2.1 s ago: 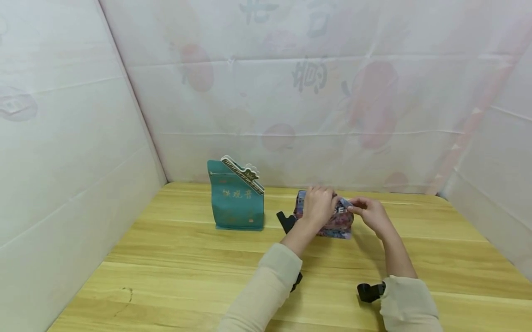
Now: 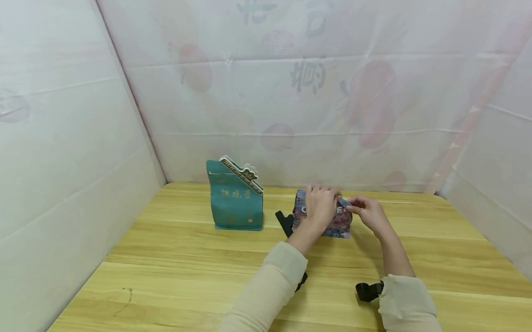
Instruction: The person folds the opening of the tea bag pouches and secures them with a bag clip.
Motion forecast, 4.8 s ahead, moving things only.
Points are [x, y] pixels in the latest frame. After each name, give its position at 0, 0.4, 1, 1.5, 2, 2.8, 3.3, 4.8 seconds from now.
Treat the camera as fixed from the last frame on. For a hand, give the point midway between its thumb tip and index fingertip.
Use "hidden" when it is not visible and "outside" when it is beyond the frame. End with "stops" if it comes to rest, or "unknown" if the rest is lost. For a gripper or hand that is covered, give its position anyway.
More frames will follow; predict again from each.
left hand: [350, 196] [351, 199] [351, 201] [351, 201] [351, 199] [351, 198] [355, 199] [316, 194]

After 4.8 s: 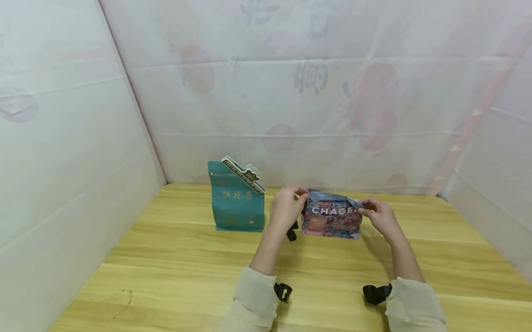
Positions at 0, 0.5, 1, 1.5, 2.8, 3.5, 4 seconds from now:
left hand: [318, 195] [307, 210] [308, 219] [306, 223] [295, 220] [290, 220] [293, 226]

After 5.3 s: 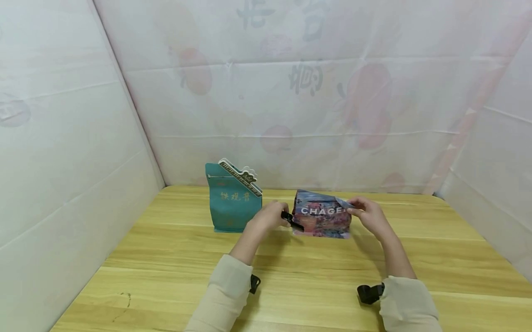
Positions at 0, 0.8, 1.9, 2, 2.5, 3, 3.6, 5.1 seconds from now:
colorful floral CHAGEE tea pouch: [322, 215] [317, 215] [303, 215] stops
black bag clip: [292, 221] [299, 215] [316, 192] [318, 191] [322, 190] [323, 190] [326, 193] [326, 198]
left hand: [297, 224] [306, 215] [323, 192] [324, 192] [333, 189] [335, 186] [337, 192] [336, 196]
right hand: [356, 208] [351, 208] [335, 208] stops

